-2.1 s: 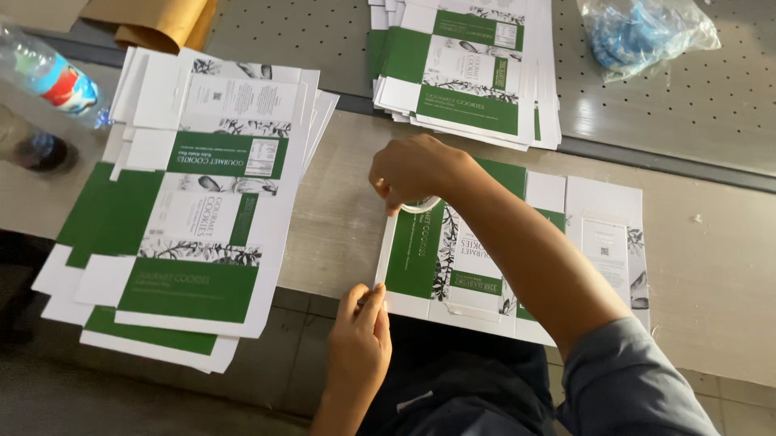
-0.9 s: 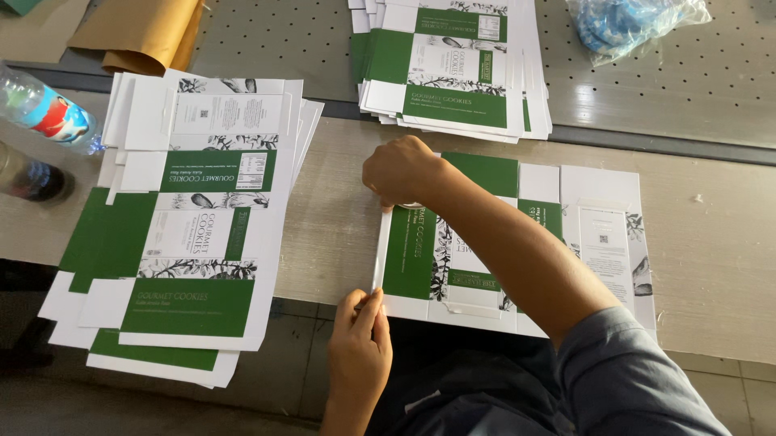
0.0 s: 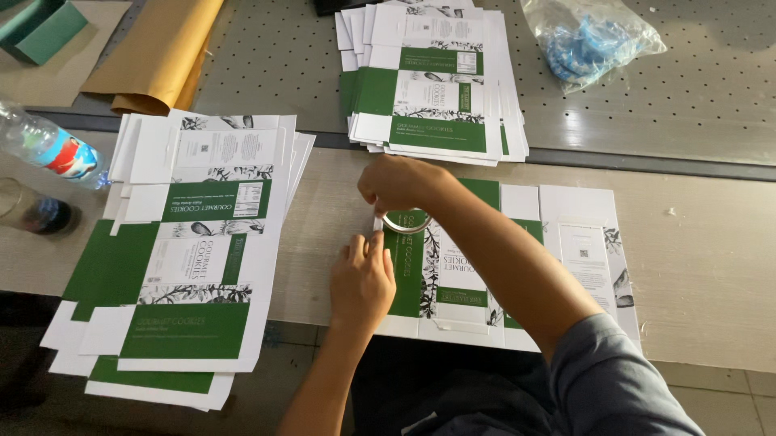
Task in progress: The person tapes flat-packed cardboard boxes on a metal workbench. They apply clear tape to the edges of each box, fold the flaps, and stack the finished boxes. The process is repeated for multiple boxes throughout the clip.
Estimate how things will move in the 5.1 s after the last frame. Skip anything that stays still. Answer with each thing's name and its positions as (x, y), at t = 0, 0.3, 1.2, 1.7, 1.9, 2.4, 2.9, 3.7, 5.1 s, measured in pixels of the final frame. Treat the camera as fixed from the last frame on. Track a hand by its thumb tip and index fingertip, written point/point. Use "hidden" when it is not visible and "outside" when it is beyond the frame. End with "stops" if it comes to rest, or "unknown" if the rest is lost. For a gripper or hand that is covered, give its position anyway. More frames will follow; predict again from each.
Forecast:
roll of tape: (406, 218) (401, 214) (362, 274) (328, 327) (478, 356) (497, 346) (480, 358) (510, 359) (468, 361)
flat green and white cookie box: (504, 264) (504, 264) (504, 264) (504, 264) (504, 264) (506, 269) (504, 266) (454, 106) (438, 92)
left hand: (386, 253)/(378, 236) (383, 256)/(378, 230) (381, 255)/(379, 264) (385, 251)/(368, 219) (404, 251)/(369, 216) (388, 256)/(357, 229) (384, 269)/(377, 241) (392, 187)/(389, 187) (427, 320)/(423, 319)
right hand: (373, 215)/(371, 205) (382, 200)/(381, 204) (297, 228)/(301, 232) (323, 302)/(317, 303) (464, 319)/(448, 314) (500, 308)/(478, 302) (483, 319)/(462, 322) (526, 322)/(503, 312) (460, 324)/(449, 325)

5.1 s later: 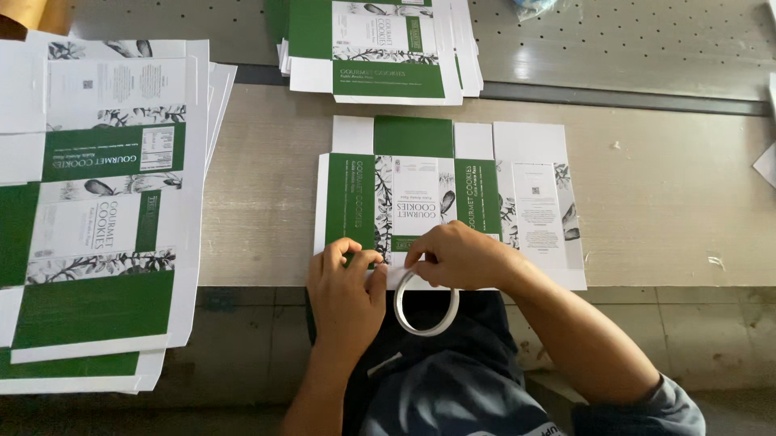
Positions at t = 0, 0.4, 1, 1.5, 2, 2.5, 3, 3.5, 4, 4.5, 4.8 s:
roll of tape: (426, 303) (432, 302) (480, 301) (477, 302) (477, 302) (534, 380) (585, 308) (572, 303) (608, 299) stops
left hand: (382, 266)/(377, 266) (391, 266)/(378, 265) (391, 267)/(379, 264) (389, 269)/(381, 255) (425, 276)/(406, 246) (433, 272)/(403, 241) (503, 273)/(502, 245) (512, 265)/(511, 247) (520, 271)/(511, 246) (519, 271)/(511, 245) (541, 271)/(552, 249)
right hand: (416, 267)/(405, 269) (420, 265)/(405, 267) (465, 273)/(439, 273) (465, 271)/(439, 275) (477, 279)/(463, 271) (493, 349)/(479, 359) (576, 288)/(558, 280) (554, 272)/(541, 270) (589, 273)/(562, 272) stops

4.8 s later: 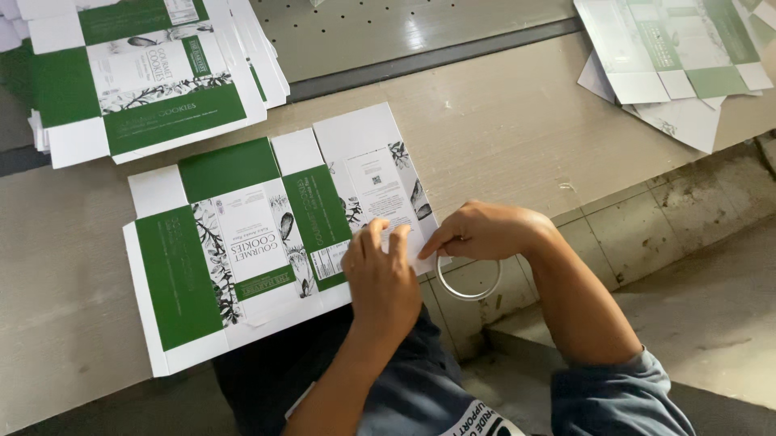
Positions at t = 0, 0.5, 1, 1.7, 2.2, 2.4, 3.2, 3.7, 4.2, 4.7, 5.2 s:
roll of tape: (468, 269) (474, 269) (471, 266) (391, 153) (390, 155) (389, 156) (415, 149) (415, 148) (413, 147) (425, 138) (432, 211)
left hand: (403, 259)/(406, 234) (429, 254)/(403, 219) (429, 243)/(401, 207) (327, 147)/(328, 150) (332, 145)/(329, 145) (336, 147)/(328, 143) (337, 148)/(327, 142) (339, 150)/(328, 142) (360, 145)/(352, 130) (380, 134)/(350, 128) (381, 134)/(349, 126)
right hand: (444, 251)/(424, 257) (453, 239)/(447, 243) (452, 229)/(437, 236) (356, 134)/(353, 134) (357, 137)/(355, 140) (354, 135)/(361, 142) (375, 138)/(391, 136) (373, 139)/(389, 134) (368, 142)/(391, 136) (400, 117)/(397, 119) (403, 184)/(398, 195)

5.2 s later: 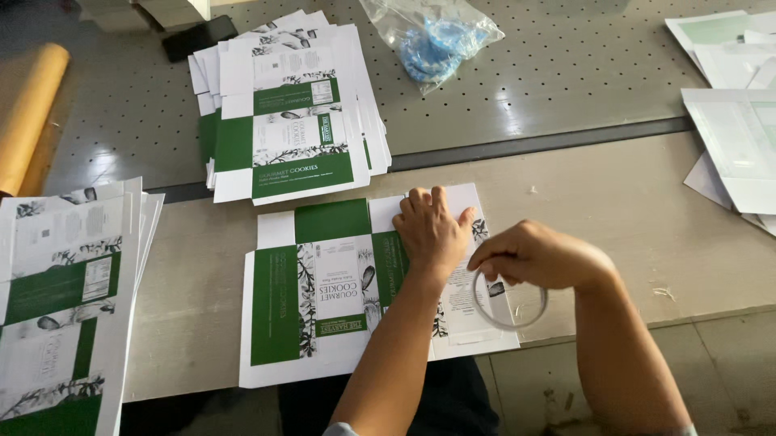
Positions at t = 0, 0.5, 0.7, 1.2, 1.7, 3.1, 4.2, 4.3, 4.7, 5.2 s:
roll of tape: (509, 297) (456, 346) (451, 341) (434, 349) (437, 350) (450, 366) (421, 372) (425, 374) (415, 394) (419, 391)
flat green and white cookie box: (377, 282) (377, 282) (377, 282) (377, 279) (376, 285) (346, 240) (362, 239) stops
left hand: (469, 213)/(440, 202) (425, 232)/(433, 216) (346, 287)/(339, 262) (258, 339)/(241, 322) (239, 344)/(232, 323) (354, 368)/(349, 343) (320, 358)/(327, 334) (330, 361)/(335, 340) (349, 357)/(350, 344) (354, 358)/(351, 345)
right hand: (484, 266)/(478, 274) (452, 312)/(441, 313) (450, 308)/(440, 309) (436, 316)/(430, 317) (442, 320)/(434, 315) (468, 335)/(451, 329) (417, 346)/(410, 345) (412, 341)/(407, 336) (389, 356)/(386, 357) (390, 353)/(389, 355)

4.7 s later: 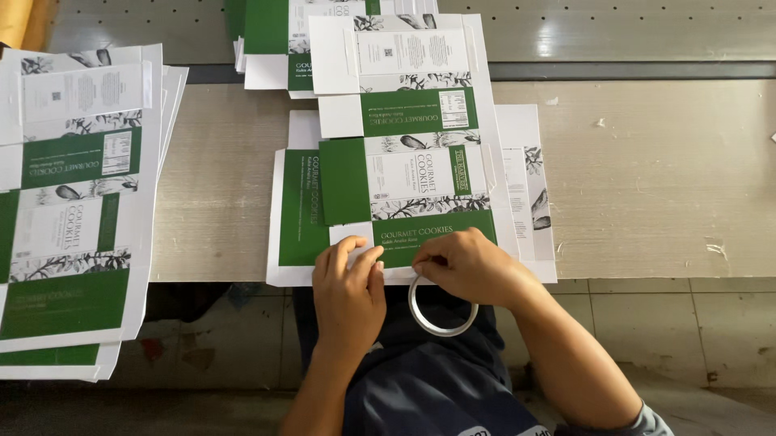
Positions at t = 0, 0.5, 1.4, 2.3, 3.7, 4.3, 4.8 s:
roll of tape: (443, 304) (446, 302) (532, 288) (528, 292) (584, 305) (529, 298) (556, 284)
left hand: (377, 262)/(380, 250) (383, 264)/(381, 251) (394, 268)/(378, 252) (461, 266)/(480, 228) (499, 252)/(480, 217) (476, 250)/(476, 207) (464, 251)/(475, 209)
right hand: (420, 265)/(416, 266) (421, 263)/(418, 266) (510, 262)/(483, 263) (503, 264)/(483, 267) (557, 273)/(565, 280) (496, 258)/(498, 238) (517, 240)/(522, 222)

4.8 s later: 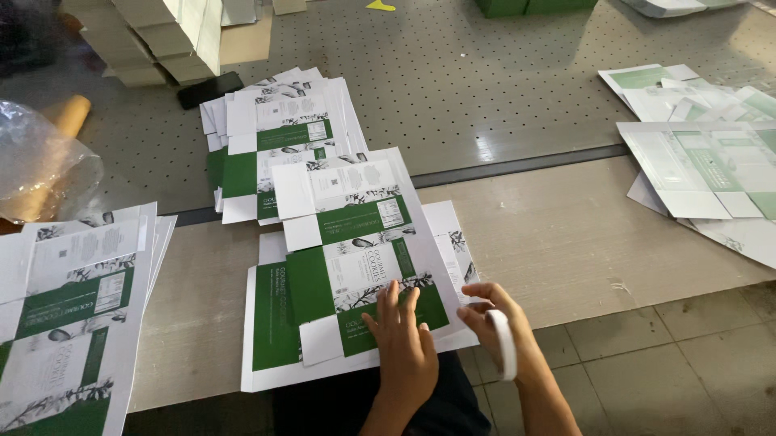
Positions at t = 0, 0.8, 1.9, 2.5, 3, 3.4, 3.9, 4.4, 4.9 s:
roll of tape: (502, 344) (490, 289) (477, 336) (512, 377) (475, 356) (485, 367) (485, 368) (518, 351) (522, 355)
flat green and white cookie box: (358, 246) (355, 163) (272, 148) stops
flat green and white cookie box: (273, 312) (273, 312) (273, 312) (371, 291) stops
left hand: (419, 329)/(420, 292) (364, 350)/(354, 324) (396, 370)/(386, 333) (386, 355)/(393, 343) (394, 356)/(401, 346) (408, 355)/(405, 341) (424, 339)/(418, 325) (439, 340)/(420, 323) (436, 340)/(419, 323)
right hand: (461, 312)/(462, 296) (446, 253)/(441, 225) (430, 320)/(421, 301) (481, 345)/(493, 335) (493, 338)/(477, 331) (465, 338)/(459, 335) (462, 336)/(456, 338) (491, 331)/(472, 334) (495, 334)/(473, 337)

